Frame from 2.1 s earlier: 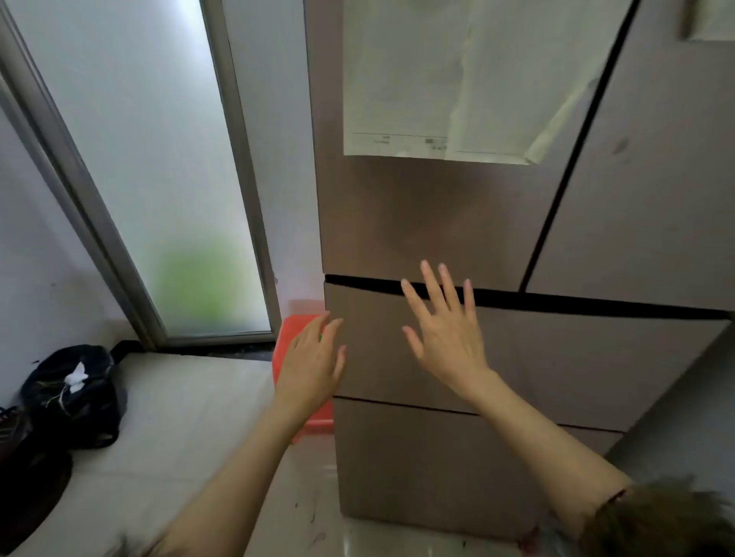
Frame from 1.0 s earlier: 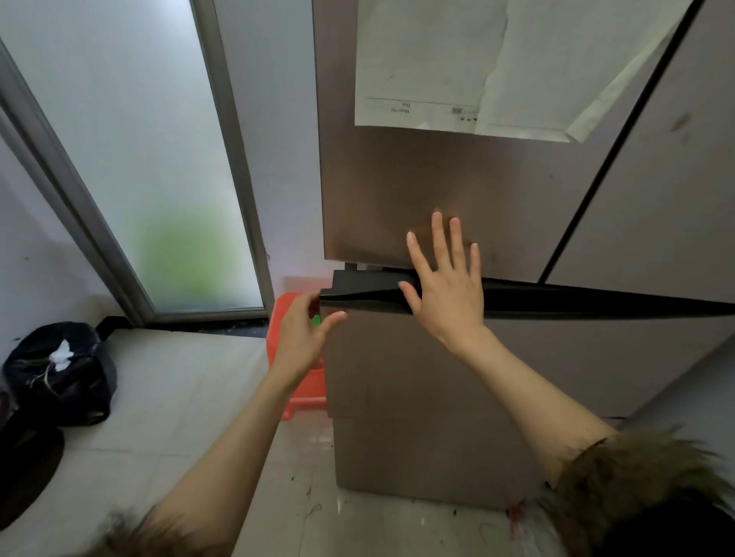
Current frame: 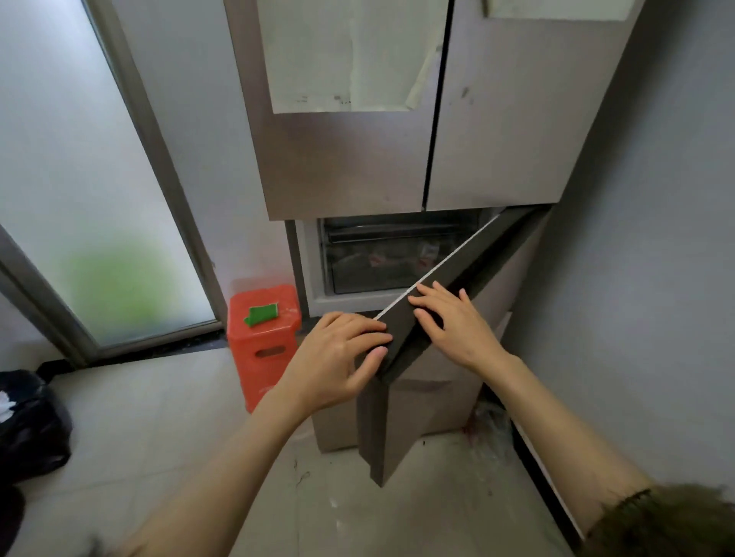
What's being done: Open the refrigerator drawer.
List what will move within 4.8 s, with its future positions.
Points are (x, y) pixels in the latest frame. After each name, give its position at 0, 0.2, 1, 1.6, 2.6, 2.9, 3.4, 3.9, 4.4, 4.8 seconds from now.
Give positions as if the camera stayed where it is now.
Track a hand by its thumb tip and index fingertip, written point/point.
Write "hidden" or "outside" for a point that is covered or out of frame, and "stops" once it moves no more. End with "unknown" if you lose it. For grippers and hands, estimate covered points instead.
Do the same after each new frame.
refrigerator compartment door: (448, 339) (483, 360) (649, 374) (697, 355) (568, 289) stops
clear plastic fridge drawer: (385, 264) (385, 264) (385, 264) (385, 264) (385, 264) (385, 264) (385, 264) (403, 265) stops
left hand: (382, 347)/(389, 336) (457, 392)/(470, 373) (716, 436)/(715, 389) (543, 380)/(540, 352) (347, 260)/(358, 257) (346, 245)/(362, 245) (353, 238)/(365, 238) (350, 248)/(364, 244) (355, 252)/(369, 247) (354, 253)/(370, 247)
right hand: (415, 306)/(406, 292) (482, 338)/(465, 327) outside (683, 346)/(691, 311) (452, 246)/(432, 247) (457, 240)/(435, 236) (461, 234)/(440, 233) (458, 243)/(441, 248) (458, 245)/(435, 245) (458, 245)/(435, 245)

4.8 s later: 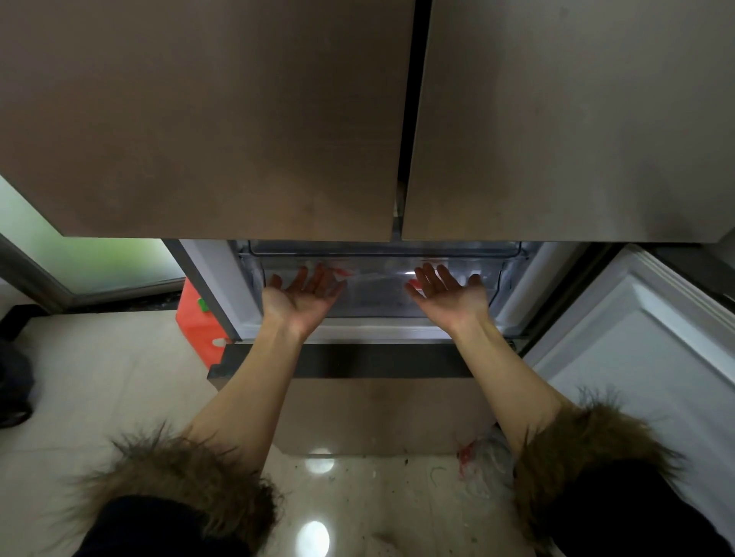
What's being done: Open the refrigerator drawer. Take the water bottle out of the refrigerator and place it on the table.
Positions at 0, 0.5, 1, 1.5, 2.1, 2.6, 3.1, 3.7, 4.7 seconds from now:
clear plastic fridge drawer: (379, 285) (378, 285) (380, 287) (380, 290) (380, 293) (384, 315) (387, 342) (377, 345) (377, 345)
left hand: (282, 274)/(313, 263) (285, 240)/(318, 259) (284, 234)/(321, 259) (277, 267)/(311, 271) (284, 263)/(316, 265) (273, 312)/(305, 312) (264, 358)/(300, 353) (264, 372)/(292, 384) (400, 341)/(381, 330)
right hand: (468, 271)/(430, 264) (463, 246)/(428, 259) (456, 239)/(425, 259) (472, 264)/(427, 266) (468, 265)/(430, 269) (481, 304)/(439, 308) (497, 351)/(448, 354) (496, 364)/(467, 379) (498, 339)/(488, 329)

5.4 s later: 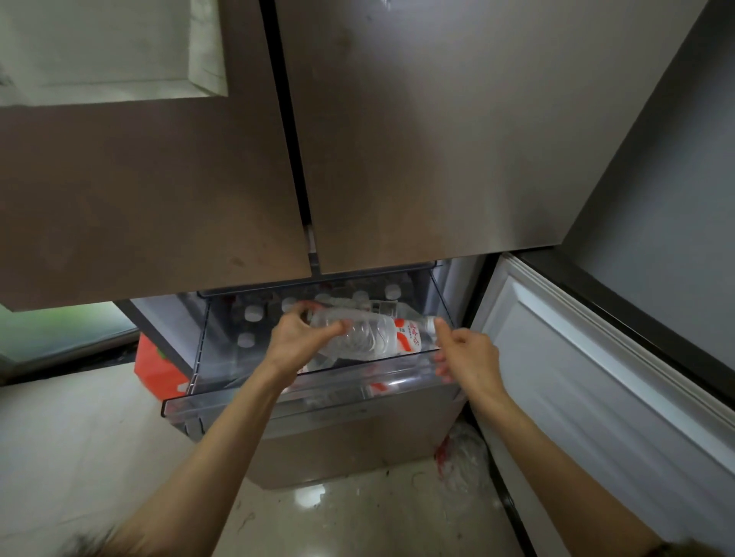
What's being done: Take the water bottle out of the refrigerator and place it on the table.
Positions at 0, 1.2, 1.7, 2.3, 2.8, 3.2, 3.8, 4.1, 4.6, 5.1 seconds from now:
water bottle with red label: (370, 334) (486, 378) (476, 376) (437, 464) hidden hidden hidden hidden hidden hidden
water bottle with red label: (373, 308) (369, 325) (371, 324) (266, 411) hidden hidden hidden hidden hidden hidden
left hand: (352, 321)/(326, 309) (383, 340)/(394, 296) (381, 336)/(383, 292) (306, 468)/(236, 388) unknown
right hand: (436, 319)/(435, 347) (480, 348)/(488, 335) (469, 348)/(479, 330) (430, 455)/(432, 391) unknown

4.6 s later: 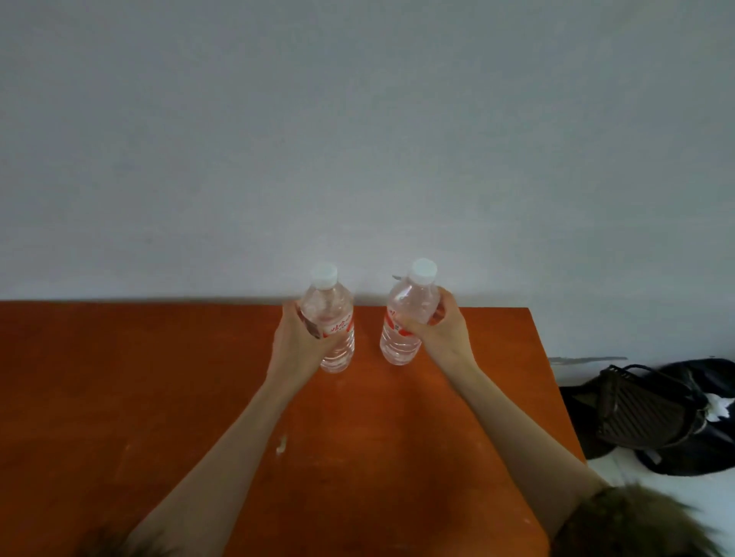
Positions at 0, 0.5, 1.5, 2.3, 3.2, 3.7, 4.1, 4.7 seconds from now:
water bottle with red label: (408, 314) (380, 286) stops
water bottle with red label: (330, 318) (338, 291) stops
left hand: (350, 333)/(312, 308) (361, 305)/(319, 285) (351, 307)/(315, 278) outside unknown
right hand: (393, 312)/(423, 284) (357, 285)/(395, 265) (370, 304)/(403, 269) outside unknown

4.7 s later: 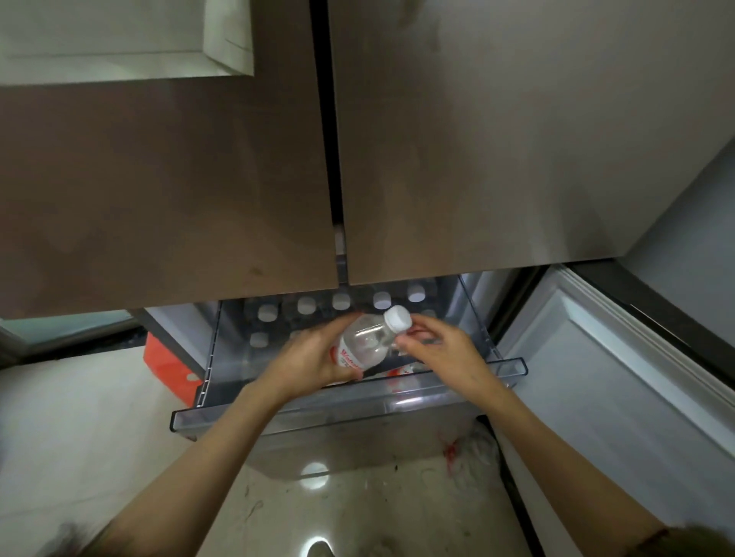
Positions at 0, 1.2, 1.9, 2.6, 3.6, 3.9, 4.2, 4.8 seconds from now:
water bottle with red label: (362, 342) (532, 399) (525, 408) outside hidden hidden hidden hidden
water bottle with red label: hidden (395, 336) (380, 328) (250, 456) hidden hidden hidden hidden
left hand: (362, 376)/(363, 308) (402, 354)/(406, 316) (391, 346)/(386, 323) (265, 495)/(249, 419) unknown
right hand: (392, 340)/(393, 321) (527, 336)/(532, 330) (519, 341)/(518, 335) (408, 492)/(397, 466) unknown

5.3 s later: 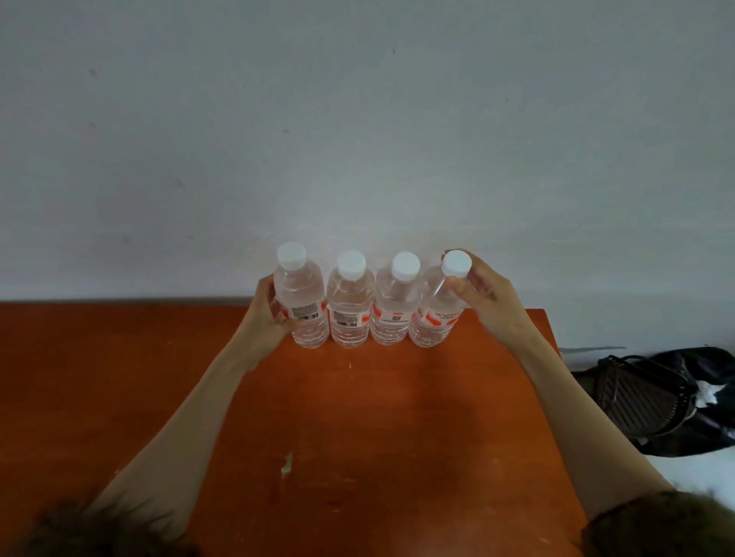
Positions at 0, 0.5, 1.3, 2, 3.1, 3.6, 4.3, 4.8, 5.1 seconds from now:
water bottle with red label: (440, 302) (450, 312) (511, 500) hidden hidden hidden hidden hidden hidden
left hand: (310, 324)/(292, 273) (310, 340)/(286, 281) outside unknown
right hand: (445, 279)/(442, 252) (450, 283)/(460, 248) outside unknown

